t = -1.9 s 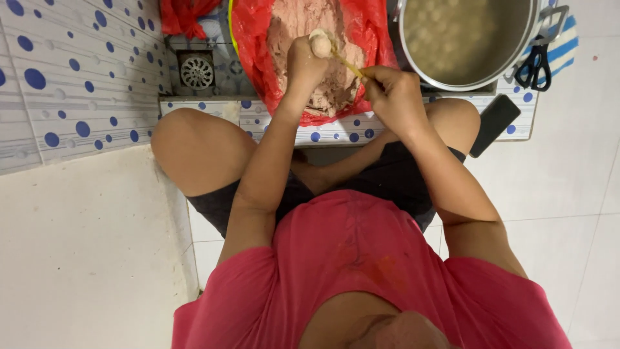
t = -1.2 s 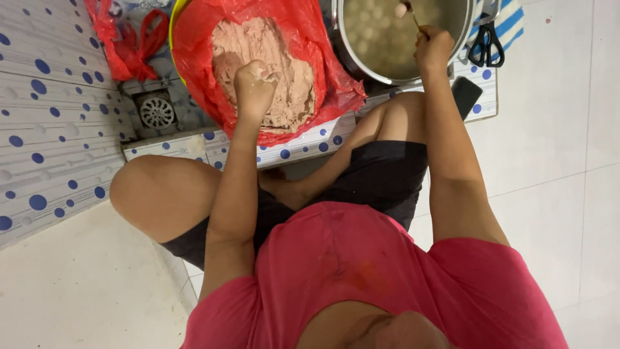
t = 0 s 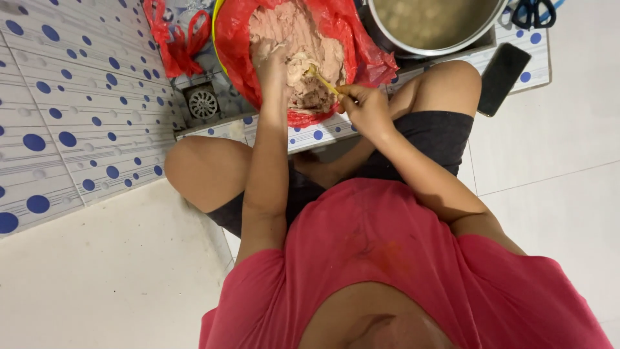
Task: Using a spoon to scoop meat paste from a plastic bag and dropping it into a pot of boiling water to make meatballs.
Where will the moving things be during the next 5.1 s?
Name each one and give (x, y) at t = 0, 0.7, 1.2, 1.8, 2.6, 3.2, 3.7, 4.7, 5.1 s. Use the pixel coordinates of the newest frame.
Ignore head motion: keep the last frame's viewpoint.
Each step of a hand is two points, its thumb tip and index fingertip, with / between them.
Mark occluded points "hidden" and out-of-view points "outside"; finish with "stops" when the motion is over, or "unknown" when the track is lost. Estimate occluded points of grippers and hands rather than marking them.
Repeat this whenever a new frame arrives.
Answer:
gold metal spoon: (325, 80) (315, 48) (301, 81) (339, 32) (420, 13) hidden hidden outside outside
left hand: (289, 46)/(267, 38) (259, 35)/(284, 38) (265, 39)/(281, 33) (252, 34)/(253, 29) (275, 31)/(285, 47) (303, 45)/(287, 33) (301, 29)/(293, 27) (301, 48)/(251, 27) (280, 33)/(283, 48)
right hand: (342, 96)/(336, 90) (353, 72)/(339, 58) (345, 100)/(328, 86) (370, 63)/(361, 46) (450, 17)/(436, 14) outside (471, 6)/(468, 10) outside (453, 13)/outside

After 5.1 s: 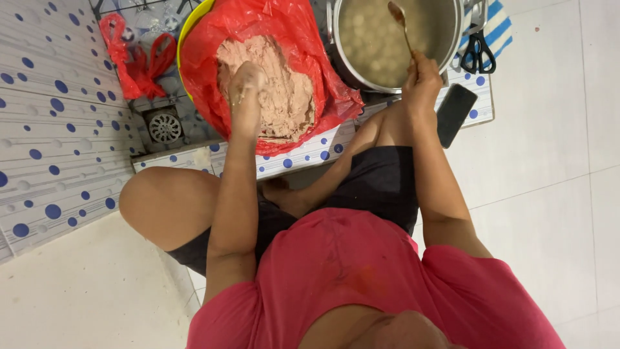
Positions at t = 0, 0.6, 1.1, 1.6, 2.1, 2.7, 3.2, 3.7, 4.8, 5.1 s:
gold metal spoon: (405, 32) (396, 44) (395, 42) (396, 40) (387, 36) (274, 66) (277, 89) (338, 73) (383, 36) (386, 35)
raw pink meatball: (247, 76) (254, 78) (250, 78) (249, 78) (253, 77) (250, 77) (263, 83) (321, 60) hidden hidden
left hand: (257, 73)/(259, 88) (276, 84)/(258, 66) (265, 68)/(265, 84) (279, 77)/(263, 81) (282, 78)/(268, 62) (284, 79)/(273, 68) (282, 92)/(277, 83) (265, 97)/(270, 96) (268, 96)/(269, 81) (276, 76)/(283, 45)
right hand: (416, 61)/(414, 49) (405, 70)/(402, 61) (404, 67)/(400, 60) (403, 63)/(401, 56) (398, 63)/(392, 58) (317, 90)/(302, 76) (309, 107)/(299, 96) (361, 90)/(353, 89) (394, 60)/(391, 53) (397, 60)/(393, 54)

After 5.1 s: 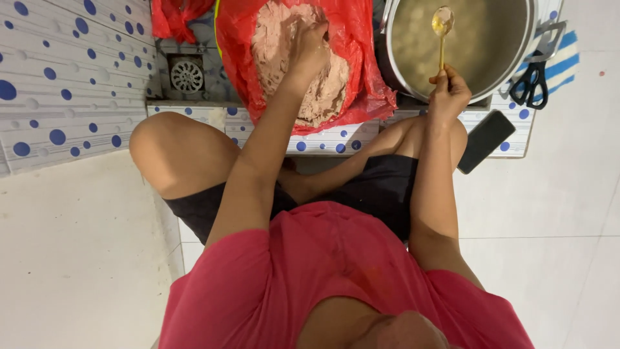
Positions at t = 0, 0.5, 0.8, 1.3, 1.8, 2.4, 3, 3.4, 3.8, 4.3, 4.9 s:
gold metal spoon: (442, 41) (443, 41) (438, 36) (438, 37) (439, 43) (440, 47) (477, 53) (483, 61) (473, 57) stops
left hand: (312, 55)/(328, 22) (344, 52)/(329, 18) (350, 65)/(337, 52) (353, 75)/(347, 59) (320, 103)/(335, 84) (314, 116)/(327, 95) (273, 29)/(260, 55) (285, 38)/(276, 17) (310, 50)/(290, 38) (280, 30)/(279, 18) (317, 60)/(297, 44)
right hand: (444, 71)/(442, 63) (445, 70)/(443, 62) (442, 65)/(438, 58) (441, 66)/(438, 59) (441, 71)/(440, 63) (443, 74)/(441, 65) (470, 79)/(469, 72) (474, 87)/(474, 78) (468, 83)/(466, 75) stops

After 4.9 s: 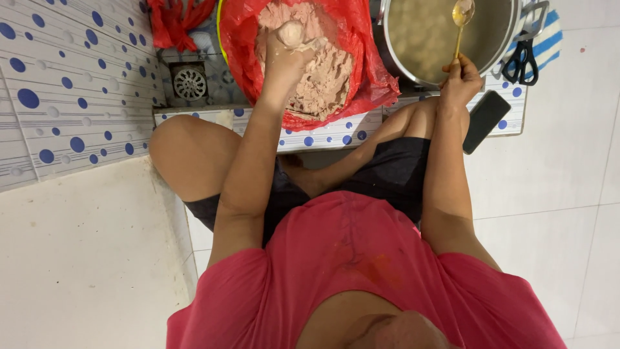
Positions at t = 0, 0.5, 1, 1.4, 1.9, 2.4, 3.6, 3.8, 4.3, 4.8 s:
left hand: (320, 44)/(299, 30) (301, 31)/(301, 47) (321, 41)/(306, 29) (287, 11)/(285, 2) (317, 48)/(306, 24) (305, 27)/(304, 48) (330, 43)/(313, 25) (331, 44)/(314, 30) (308, 18)/(305, 49) (320, 53)/(314, 32)

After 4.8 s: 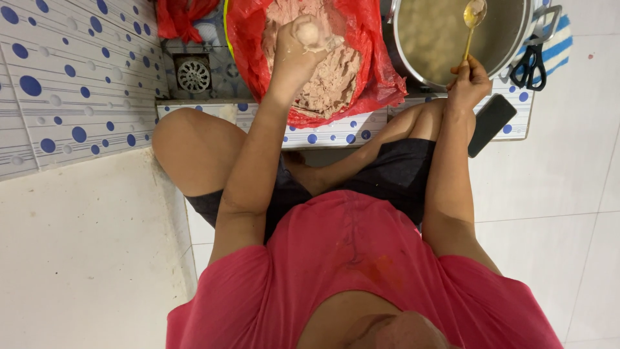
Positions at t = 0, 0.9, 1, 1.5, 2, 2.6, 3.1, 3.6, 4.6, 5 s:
gold metal spoon: (471, 33) (373, 30) (359, 30) (342, 41) (347, 68) (447, 42) (450, 38) (451, 43) (460, 48) (460, 47)
raw pink meatball: (308, 33) (319, 36) (317, 36) (321, 35) (330, 57) (435, 38) hidden hidden hidden hidden
left hand: (328, 50)/(324, 28) (351, 47)/(337, 35) (351, 46)/(332, 42) (337, 47)/(337, 38) (337, 53)/(334, 56) (339, 50)/(327, 50) (318, 63)/(332, 43) (298, 73)/(307, 53) (315, 31)/(300, 28) (309, 18)/(304, 40)
right hand: (468, 61)/(464, 52) (403, 61)/(394, 47) (398, 61)/(386, 46) (374, 73)/(364, 54) (373, 85)/(367, 81) (458, 60)/(453, 56) (457, 63)/(456, 54) (455, 65)/(454, 55) (462, 62)/(462, 53) (463, 60)/(462, 53)

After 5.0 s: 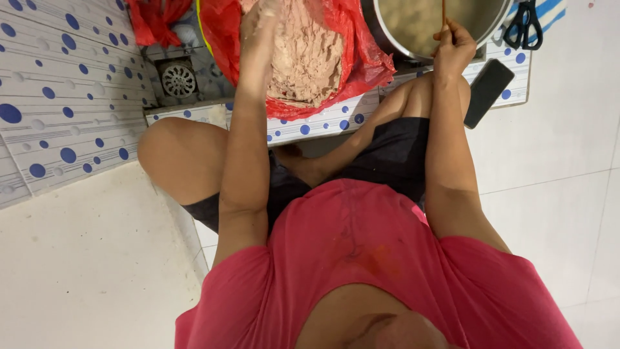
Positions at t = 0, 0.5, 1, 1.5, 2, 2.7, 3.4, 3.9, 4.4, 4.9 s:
gold metal spoon: (444, 11) (444, 10) (443, 7) (441, 3) (441, 2) (442, 1) outside outside outside (324, 16)
raw pink meatball: hidden hidden hidden (273, 14) (270, 14) (266, 14) (275, 17) (271, 15) (280, 21) (283, 22)
left hand: (275, 0)/(274, 25) (297, 20)/outside (285, 10)/(283, 24) (292, 30)/(285, 5) (269, 5)/(277, 1) (301, 18)/(280, 21) (308, 19)/(298, 13) (309, 20)/(288, 13) (315, 21)/(289, 25) (318, 29)/(300, 30)
right hand: (448, 25)/(446, 17) (447, 24)/(445, 17) (447, 25)/(443, 18) (446, 24)/(443, 17) (446, 25)/(442, 18) (445, 24)/(442, 17) (446, 25)/(443, 17) (448, 23)/(445, 16) (426, 15)/(421, 7) (364, 40)/(346, 23)

